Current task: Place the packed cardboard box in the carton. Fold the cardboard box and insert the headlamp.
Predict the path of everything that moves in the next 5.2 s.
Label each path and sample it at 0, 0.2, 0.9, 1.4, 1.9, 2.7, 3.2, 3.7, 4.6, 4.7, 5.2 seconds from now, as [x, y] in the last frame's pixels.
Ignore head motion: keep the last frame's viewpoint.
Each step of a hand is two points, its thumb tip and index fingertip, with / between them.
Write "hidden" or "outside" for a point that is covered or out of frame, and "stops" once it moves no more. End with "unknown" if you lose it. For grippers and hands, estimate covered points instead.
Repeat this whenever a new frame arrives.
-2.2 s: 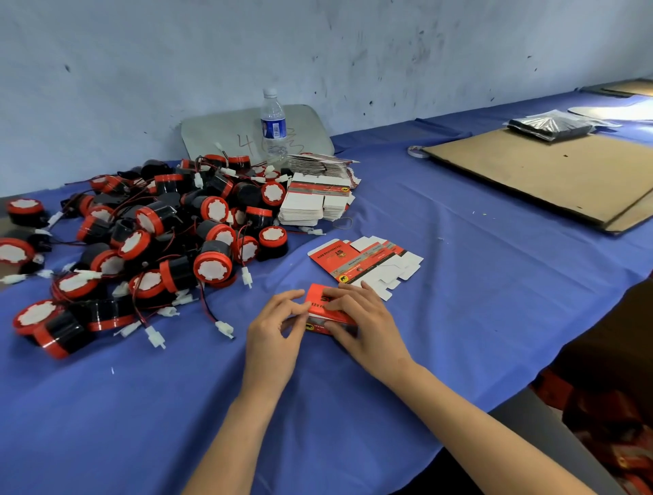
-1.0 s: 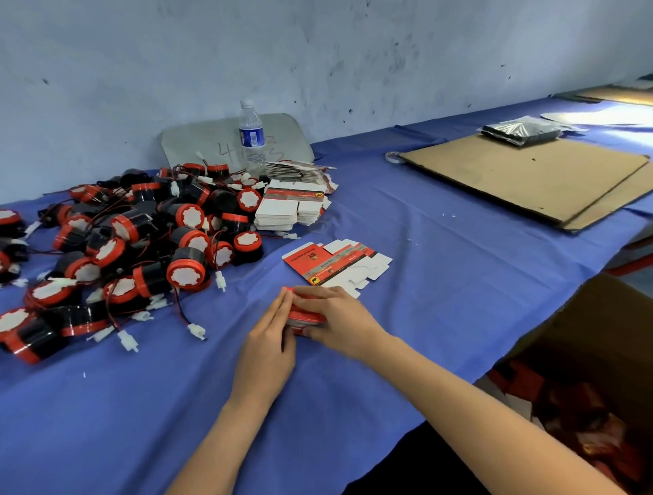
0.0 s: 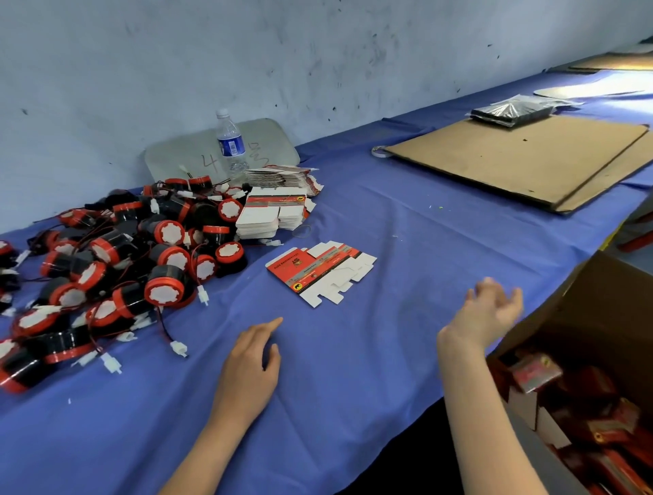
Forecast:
red printed cardboard box: [320, 270] [320, 270] [260, 241] [239, 308] [237, 309] [295, 320] [277, 314] [242, 321] [247, 314] [250, 314] [250, 309]
left hand: [272, 347]/[280, 318] [272, 347]/[283, 323] [242, 321]/[218, 291] [204, 329]/[233, 308] [225, 320]/[197, 299] [318, 372]/[291, 304] [302, 357]/[235, 290] [264, 327]/[186, 297] [238, 328]/[209, 290] [226, 333]/[222, 295] [185, 323]/[190, 287]
right hand: [471, 288]/[496, 286] [330, 274]/[367, 234] [312, 242]/[301, 245] [229, 332]/[266, 272] [247, 315]/[273, 278] unknown

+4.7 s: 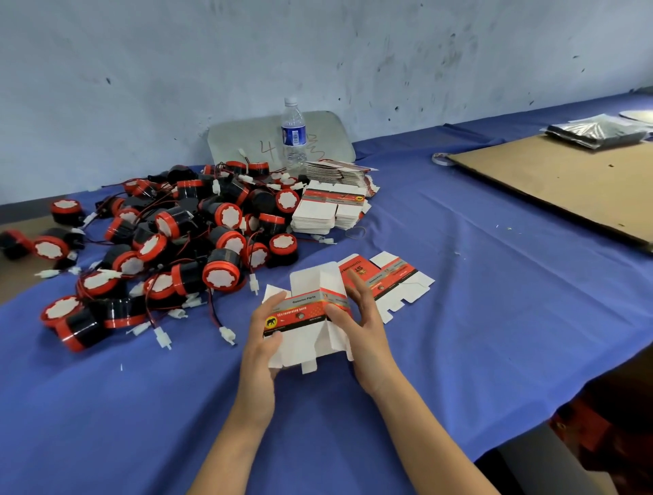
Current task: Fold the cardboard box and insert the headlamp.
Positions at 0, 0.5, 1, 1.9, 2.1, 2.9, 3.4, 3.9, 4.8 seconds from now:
red printed cardboard box: [307, 313] [307, 308] [307, 312] [321, 332] [314, 326] [307, 319] [311, 321] [292, 329] [301, 328]
left hand: [285, 331]/[284, 290] [246, 313]/[254, 276] [304, 317]/[288, 280] [334, 364]/[298, 296] [304, 338]/[286, 298] [289, 323]/[283, 290] [299, 324]/[286, 303] [276, 320]/[286, 305] [300, 322]/[274, 279]
right hand: [322, 308]/[337, 273] [334, 302]/[324, 288] [333, 296]/[322, 270] [354, 287]/[313, 299] [351, 316]/[312, 295] [334, 305]/[328, 276] [333, 307]/[324, 289] [321, 327]/[312, 303] [321, 315]/[306, 307]

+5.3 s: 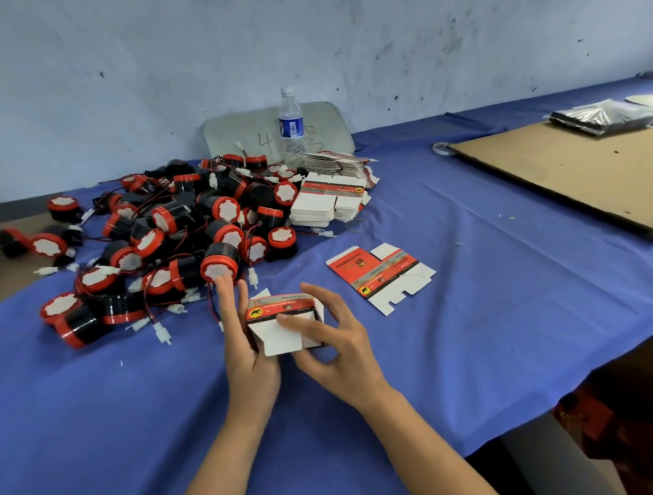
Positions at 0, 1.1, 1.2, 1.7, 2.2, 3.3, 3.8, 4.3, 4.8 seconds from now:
red printed cardboard box: [283, 320] [309, 324] [307, 324] [315, 324] [307, 320] [334, 302] [340, 317] stops
red and black headlamp: [219, 263] [219, 263] [219, 263] [219, 263] [219, 263] [218, 262] [309, 255] [321, 281] [331, 295]
left hand: [276, 315]/[217, 273] [346, 348]/[281, 271] [346, 350]/[283, 279] [333, 341]/[291, 286] [341, 345]/[282, 277] [233, 280]/[234, 255] [313, 262]/[308, 231] [326, 285]/[311, 249] [336, 303]/[329, 269]
right hand: [288, 342]/[283, 313] [316, 313]/[307, 281] [311, 317]/[306, 283] [312, 315]/[305, 297] [322, 308]/[307, 282] [323, 313]/[311, 308] [335, 310]/[351, 266] [366, 299]/[343, 301] [348, 268]/[355, 279]

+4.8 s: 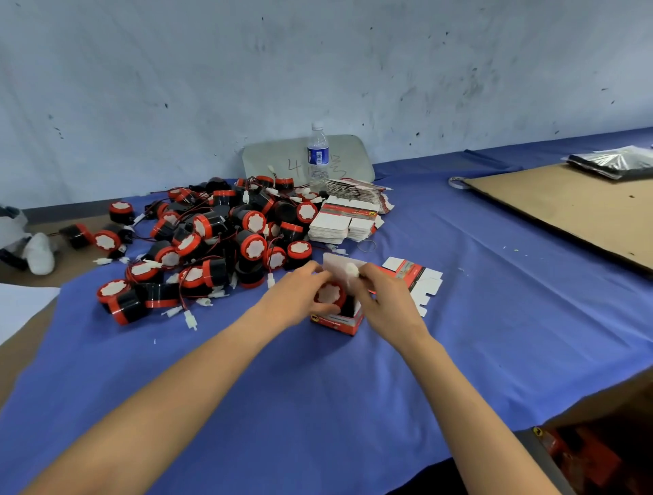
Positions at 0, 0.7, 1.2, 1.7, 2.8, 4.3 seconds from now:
red and black headlamp: [334, 297] [341, 306] [340, 306] [336, 306] [341, 305] [341, 308]
left hand: [340, 308]/[337, 279] [356, 313]/[351, 295] [353, 315]/[353, 303] [345, 317]/[349, 299] [366, 317]/[356, 299] [348, 321]/[347, 304]
right hand: [351, 277]/[356, 287] [346, 279]/[357, 293] [363, 261]/[368, 269] [353, 285]/[359, 286] [368, 310]/[360, 313] [364, 298]/[363, 278]

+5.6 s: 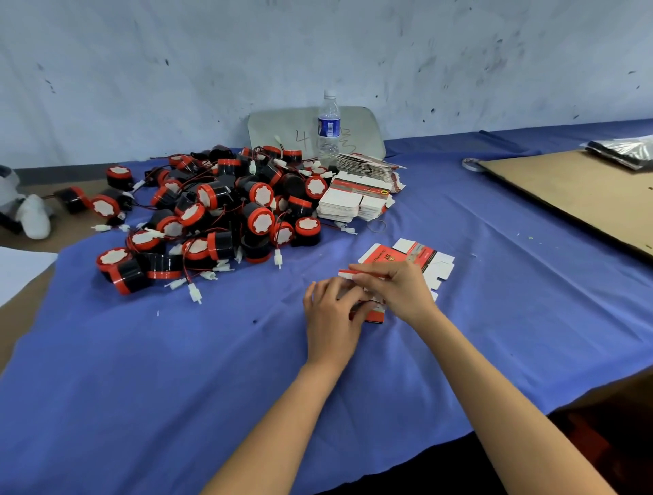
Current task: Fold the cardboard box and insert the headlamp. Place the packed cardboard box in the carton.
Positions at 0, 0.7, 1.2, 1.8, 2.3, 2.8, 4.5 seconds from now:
left hand: [372, 301]/[367, 299] [336, 293]/[334, 282] [335, 297]/[350, 280] [334, 296]/[351, 288] [335, 298]/[352, 294] [358, 320]/[361, 274] [395, 265]/[394, 238]
right hand: [355, 274]/[350, 267] [355, 292]/[349, 281] [371, 302]/[346, 282] [368, 301]/[356, 291] [377, 309]/[358, 291] [368, 322]/[371, 274] [392, 311]/[383, 308]

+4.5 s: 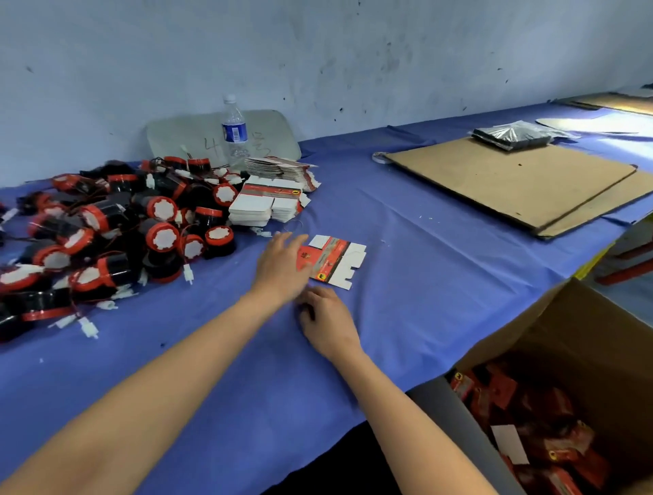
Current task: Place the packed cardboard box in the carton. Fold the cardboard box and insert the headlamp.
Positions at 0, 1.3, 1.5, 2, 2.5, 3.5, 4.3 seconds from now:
red printed cardboard box: [329, 259] [320, 261] [319, 250] [296, 285] [305, 297] [272, 309] [223, 275]
left hand: [305, 262]/[303, 236] [306, 285]/[314, 240] [306, 275]/[307, 222] [258, 305]/[262, 302] [282, 326]/[283, 325] [245, 287]/[240, 280] [240, 288]/[167, 245]
right hand: [307, 307]/[300, 305] [309, 303]/[299, 306] [310, 304]/[300, 308] [314, 260]/[281, 277] [334, 267]/[293, 270] [268, 302]/[276, 283] [254, 308]/[265, 270]

